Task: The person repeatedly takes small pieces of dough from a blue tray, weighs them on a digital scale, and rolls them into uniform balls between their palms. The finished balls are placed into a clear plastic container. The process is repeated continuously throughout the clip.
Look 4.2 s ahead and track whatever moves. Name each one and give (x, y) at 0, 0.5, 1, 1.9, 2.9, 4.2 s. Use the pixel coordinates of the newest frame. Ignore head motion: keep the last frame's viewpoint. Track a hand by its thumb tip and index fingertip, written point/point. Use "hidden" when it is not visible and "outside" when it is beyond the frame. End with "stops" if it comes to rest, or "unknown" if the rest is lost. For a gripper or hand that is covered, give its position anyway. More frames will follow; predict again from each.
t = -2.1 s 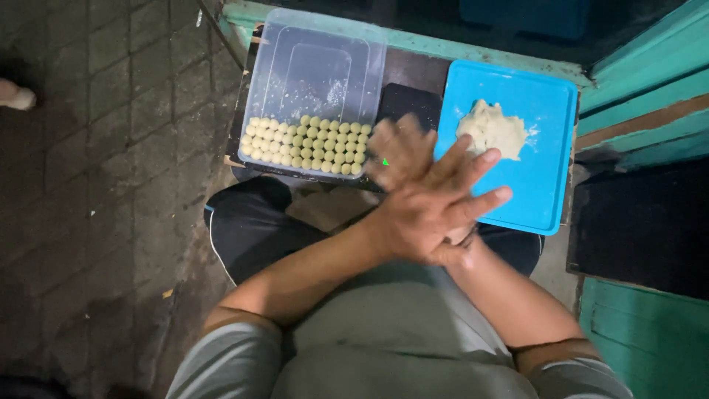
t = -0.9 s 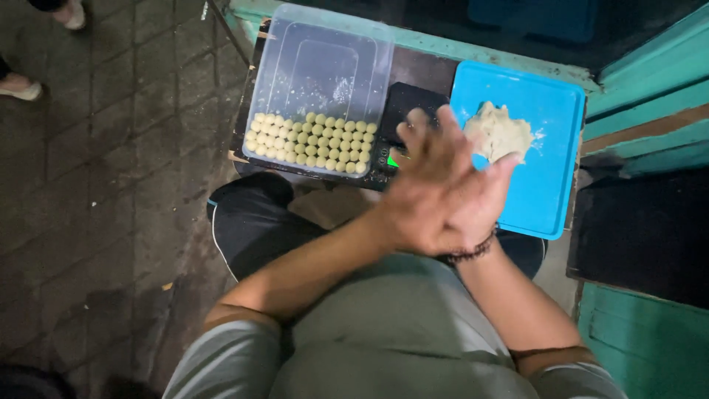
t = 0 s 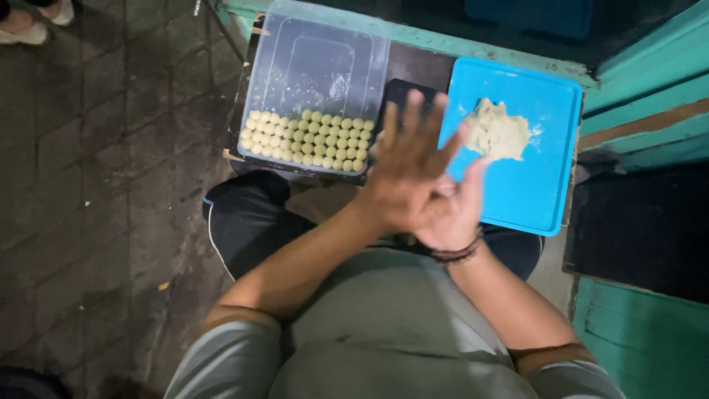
left hand: (461, 214)/(471, 140) (482, 162)/(428, 117) (463, 215)/(470, 144) (448, 208)/(453, 133) (437, 170)/(433, 132) (298, 120)/(295, 116)
right hand: (479, 158)/(418, 124) (469, 228)/(486, 161) (487, 153)/(429, 120) (468, 183)/(462, 129) (439, 146)/(412, 160) (500, 181)/(488, 179)

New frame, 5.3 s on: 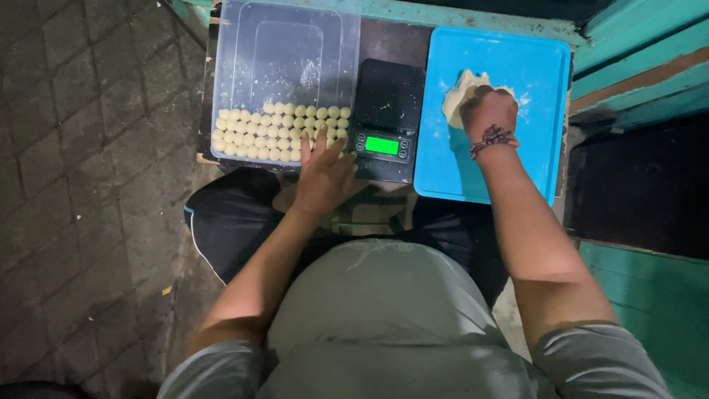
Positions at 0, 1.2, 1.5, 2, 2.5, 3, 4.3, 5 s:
small piece of dough: hidden hidden (493, 108) (412, 109) (399, 110) stops
left hand: (354, 166)/(355, 157) (367, 190)/(366, 185) (366, 191)/(365, 185) (365, 192)/(365, 187) (363, 193)/(365, 188) (366, 195)/(368, 190) stops
right hand: (471, 101)/(478, 96) (475, 102)/(481, 92) (496, 94)/(502, 89) (417, 109)/(423, 99) (415, 122)/(405, 111) (409, 184)/(418, 177) (485, 100)/(488, 94) (462, 101)/(460, 98)

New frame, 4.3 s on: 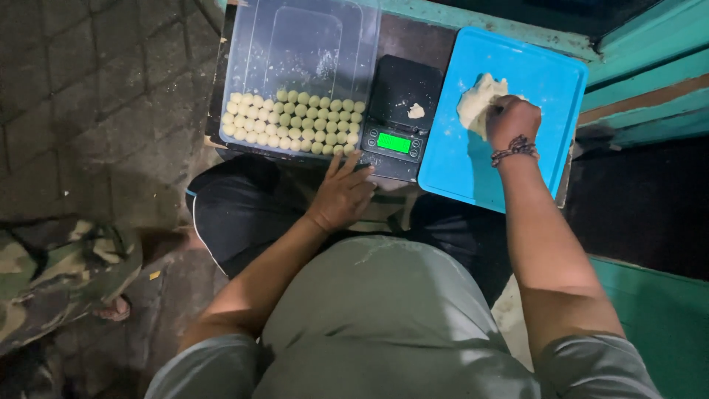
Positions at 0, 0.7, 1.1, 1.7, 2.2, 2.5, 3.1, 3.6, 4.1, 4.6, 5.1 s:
left hand: (372, 192)/(375, 186) (376, 194)/(376, 188) (373, 194)/(373, 190) (372, 192)/(374, 186) (379, 191)/(379, 190) (382, 193)/(378, 188) (366, 190)/(364, 187) (363, 179)/(360, 176) (364, 93)/(375, 66) (409, 86)/(416, 49) (420, 132)/(435, 29)
right hand: (494, 106)/(498, 101) (474, 106)/(472, 102) (421, 109)/(425, 107) (447, 107)/(443, 99) (438, 110)/(443, 106) (428, 105)/(430, 103) (409, 118)/(410, 102) (407, 124)/(410, 118) (367, 119)/(365, 128) (435, 66)/(401, 52) (446, 65)/(367, 34)

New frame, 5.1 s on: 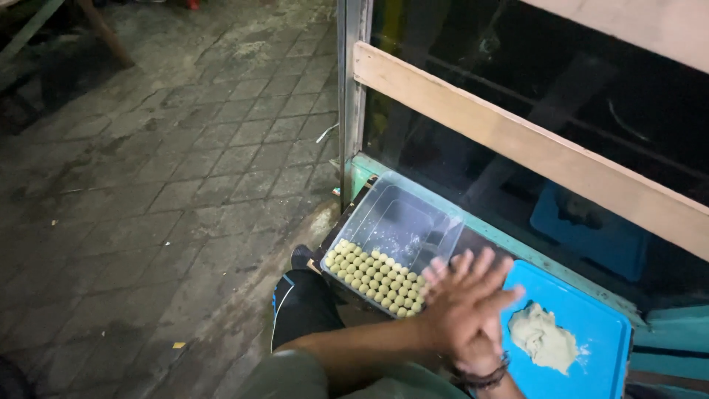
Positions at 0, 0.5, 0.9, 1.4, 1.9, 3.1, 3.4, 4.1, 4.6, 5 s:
left hand: (496, 342)/(518, 286) (488, 360)/(508, 290) (480, 375)/(503, 305) (468, 361)/(487, 293) (478, 354)/(486, 305) (453, 322)/(459, 261) (467, 329)/(469, 276) (450, 347)/(467, 289) (427, 312)/(430, 256) (420, 291)/(412, 241)
right hand: (517, 297)/(468, 259) (534, 308)/(481, 256) (526, 307)/(472, 256) (479, 334)/(472, 266) (483, 300)/(431, 260) (473, 334)/(458, 277) (472, 357)/(476, 293) (470, 290)/(424, 255) (459, 291)/(410, 261) (408, 282)/(385, 302)

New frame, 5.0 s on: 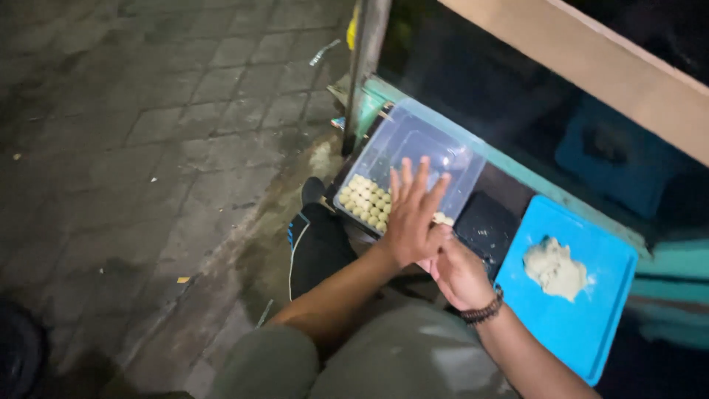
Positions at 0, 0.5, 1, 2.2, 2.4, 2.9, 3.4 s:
small piece of dough: (442, 219) (496, 236) (411, 197) hidden hidden hidden hidden
left hand: (455, 230)/(448, 176) (378, 249)/(375, 225) (362, 243)/(357, 225) (343, 231)/(336, 215) stops
right hand: (443, 221)/(417, 242) (486, 238)/(488, 227) (404, 205)/(411, 195) (507, 237)/(511, 237) (547, 262)/(554, 262) (550, 262)/(555, 266) (563, 276)/(562, 257)

